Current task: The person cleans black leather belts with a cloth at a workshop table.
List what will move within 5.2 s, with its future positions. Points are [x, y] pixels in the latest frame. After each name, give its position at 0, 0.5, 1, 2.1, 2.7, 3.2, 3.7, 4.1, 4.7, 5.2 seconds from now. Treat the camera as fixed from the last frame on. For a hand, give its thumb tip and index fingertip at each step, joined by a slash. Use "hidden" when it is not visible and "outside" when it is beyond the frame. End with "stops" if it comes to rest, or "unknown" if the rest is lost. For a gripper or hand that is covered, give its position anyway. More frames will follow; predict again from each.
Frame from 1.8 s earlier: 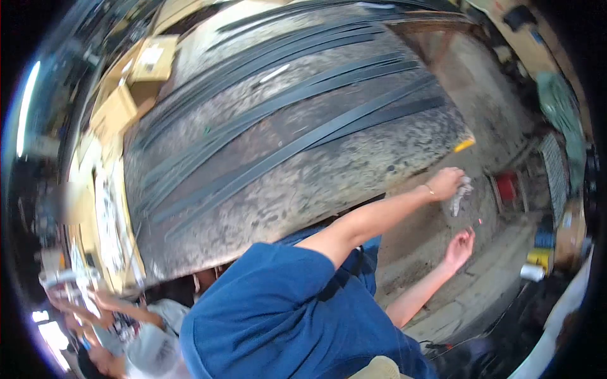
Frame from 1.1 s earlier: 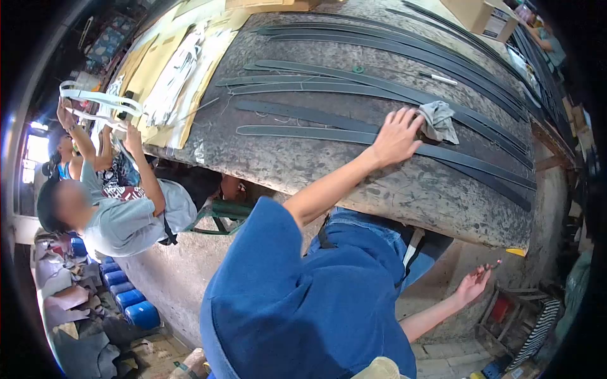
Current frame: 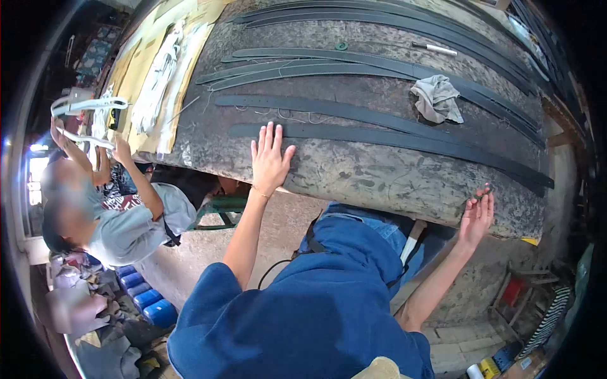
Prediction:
black leather belt: [391, 138] [389, 138] [431, 147] [446, 165] [457, 179] [489, 192] [489, 192] [483, 193] [469, 188] [417, 166]
smouldering green coil piece: [484, 189] [485, 192] [486, 197] [485, 201] [489, 248] [491, 269] [490, 273] [489, 271] [504, 280] [547, 210]
left hand: [295, 148]/[281, 126] [337, 157]/[321, 127] [414, 153]/[426, 144] [408, 169]/[428, 163] [397, 178]/[407, 164] [466, 214]/[481, 190] [477, 191]/[484, 189] [472, 187]/[480, 183] [431, 188]/[441, 168] [265, 131]/[263, 116]
right hand: [487, 196]/[486, 188] [488, 197]/[488, 188] [490, 202]/[491, 195] [490, 207]/[492, 199] [490, 252]/[492, 246] [491, 273]/[493, 268] [491, 278]/[494, 272] [490, 277]/[492, 271] [500, 281]/[502, 278] [545, 213]/[547, 217]

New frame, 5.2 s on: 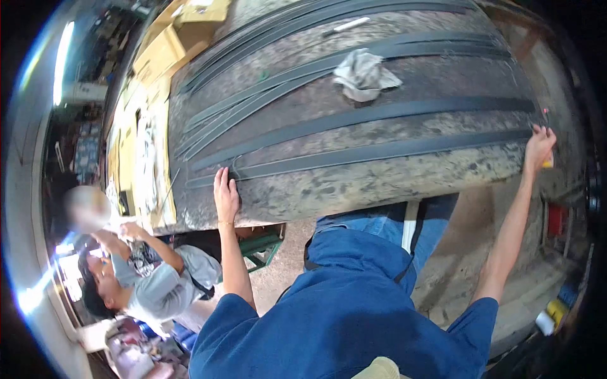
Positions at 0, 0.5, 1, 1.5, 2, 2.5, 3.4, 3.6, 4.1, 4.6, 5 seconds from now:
black leather belt: [365, 153] [341, 159] [362, 168] [370, 157] [332, 11] [343, 14] [332, 11] stops
black leather belt: [353, 117] [353, 117] [353, 117] [353, 117] [353, 117] [353, 117] [388, 119] [390, 118] [378, 134] [333, 146] [333, 146]
smouldering green coil piece: [544, 121] [549, 127] [555, 134] [581, 128] outside [525, 73] [543, 116] [547, 165] [529, 180] [523, 190] [518, 192]
left hand: [232, 180]/[225, 168] [235, 179]/[226, 169] [235, 177]/[227, 172] [201, 158]/[197, 148] [220, 50]/[212, 48] [263, 39]/[255, 33] [359, 111]/[357, 87] [343, 123]/[336, 102] [309, 158]/[308, 141] [345, 207]/[348, 194] [264, 177]/[249, 162]
right hand: [544, 127]/[548, 129] [544, 128]/[551, 133] [551, 136]/[555, 141] [574, 127]/[577, 131] outside [524, 77]/[522, 78] [540, 124]/[542, 124] [546, 169]/[548, 167] [532, 186]/[532, 181] [530, 194]/[527, 188] [524, 195]/[521, 188]

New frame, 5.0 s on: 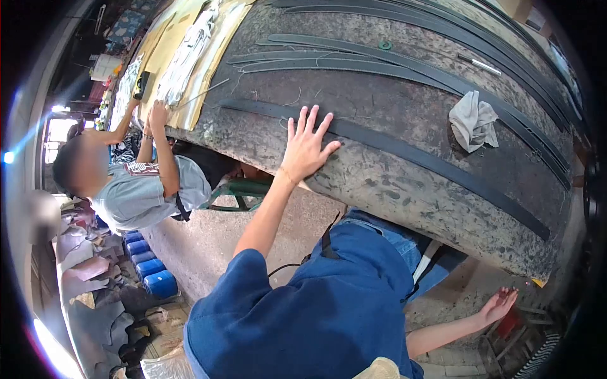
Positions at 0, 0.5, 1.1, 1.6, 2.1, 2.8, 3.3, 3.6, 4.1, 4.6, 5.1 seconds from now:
grey cleaning cloth: [473, 122] [473, 122] [473, 122] [473, 122] [473, 122] [473, 122] [473, 122] [473, 122] [473, 122] [473, 122] [473, 138]
black leather belt: [403, 150] [414, 158] [419, 161] [399, 155] stops
smouldering green coil piece: [512, 289] [535, 273] [520, 248] [512, 227] [459, 148] [294, 102] [278, 117] [277, 119] [277, 118] [402, 104] [524, 286]
left hand: [338, 141]/[330, 117] [396, 158]/[391, 138] [415, 166]/[415, 158] [300, 137]/[287, 123] [271, 129]/[263, 123] [271, 134]/[270, 133] [271, 143]/[268, 143] [270, 143]/[266, 143] [269, 143]/[266, 144] [317, 123]/[314, 118] [471, 136]/[472, 125]
right hand: [515, 295]/[516, 288] [526, 281]/[528, 276] [518, 256]/[519, 250] [511, 235]/[511, 229] [463, 158]/[461, 151] [297, 109]/[300, 103] [285, 118]/[282, 113] [284, 121]/[282, 116] [284, 120]/[282, 115] [404, 112]/[404, 103] [519, 292]/[521, 285]

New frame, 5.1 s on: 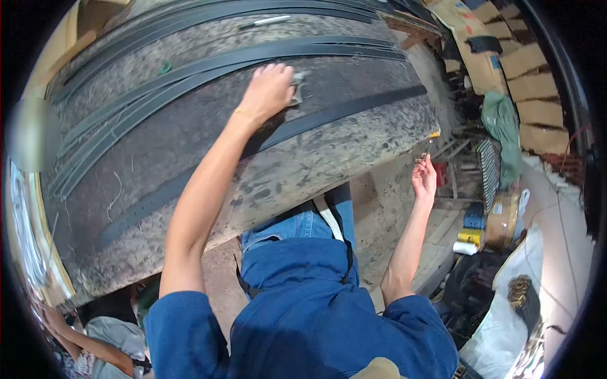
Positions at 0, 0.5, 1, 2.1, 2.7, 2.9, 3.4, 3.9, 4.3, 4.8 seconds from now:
grey cleaning cloth: [293, 88] [144, 198] [116, 225] hidden [100, 247] [100, 247] [113, 229] [118, 229] [117, 232] [262, 153]
smouldering green coil piece: [428, 150] [414, 148] [336, 97] [124, 219] [124, 220] [122, 219] [125, 180] [263, 93] [415, 141] [410, 153]
left hand: [290, 88]/[286, 78] [147, 200]/[138, 200] [130, 234]/[125, 223] unknown
right hand: [428, 156]/[424, 151] [415, 154]/[415, 148] [341, 106]/[347, 95] [130, 214]/[126, 212] [129, 214]/[126, 213] [128, 215]/[125, 212] [126, 175]/[123, 175] [271, 95]/[261, 85] [419, 146]/[417, 139] [415, 155]/[413, 152]

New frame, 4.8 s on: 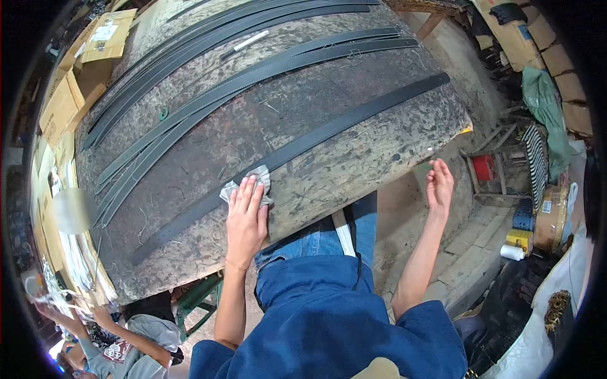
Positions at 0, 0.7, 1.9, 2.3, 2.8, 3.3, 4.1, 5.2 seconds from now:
grey cleaning cloth: [249, 188] [221, 209] [162, 249] [162, 248] [156, 244] [189, 176] [333, 142] [351, 117]
black leather belt: [289, 151] [289, 151] [289, 151] [289, 151] [289, 151] [255, 144] [273, 141] [307, 137]
smouldering green coil piece: [432, 159] [372, 106] [332, 112] [329, 115] [328, 113] [390, 134] [455, 130] [428, 108]
left hand: [262, 207]/[260, 184] [239, 227]/[227, 204] [181, 241]/[161, 239] [179, 240]/[160, 239] [172, 235]/[153, 234] [191, 181]/[188, 176] [345, 145]/[340, 128] [413, 107]/[411, 105]
right hand: [437, 162]/[437, 158] [376, 116]/[379, 108] [342, 114]/[339, 105] [340, 115]/[337, 107] [339, 116]/[335, 108] [399, 139]/[397, 132] [459, 134]/[459, 129] [436, 108]/[435, 107]

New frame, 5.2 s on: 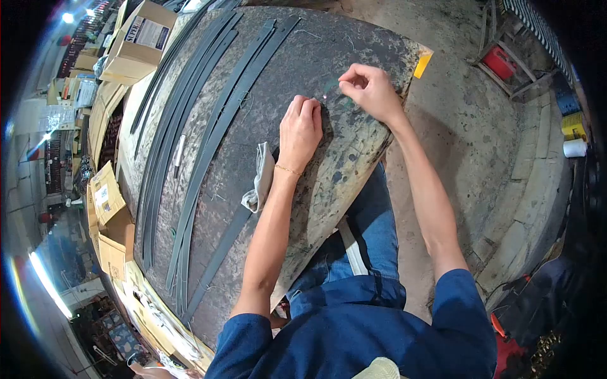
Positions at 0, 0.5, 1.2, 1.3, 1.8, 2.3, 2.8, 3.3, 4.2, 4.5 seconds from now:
grey cleaning cloth: [260, 178] [260, 178] [260, 178] [260, 178] [260, 178] [260, 178] [260, 178] [260, 178] [265, 192] [296, 128]
smouldering green coil piece: [334, 92] [329, 97] [329, 95] [330, 94] [329, 94] [330, 95] [329, 95] [327, 97] [332, 95] [344, 79]
left hand: [318, 107]/[315, 106] [317, 108]/[315, 105] [303, 103]/[300, 102] [310, 106]/[306, 101] [317, 111]/[314, 107] [314, 109]/[312, 106] [316, 110]/[315, 107] [316, 110]/[313, 107] [267, 214]/[256, 200] [293, 151]/[284, 133]
right hand: [343, 84]/[344, 82] [337, 93]/[340, 88] [338, 91]/[340, 88] [339, 89]/[340, 86] [337, 91]/[339, 87] [338, 91]/[340, 87] [338, 93]/[338, 88] [335, 94]/[336, 88] [338, 89]/[339, 87] [345, 71]/[345, 69]

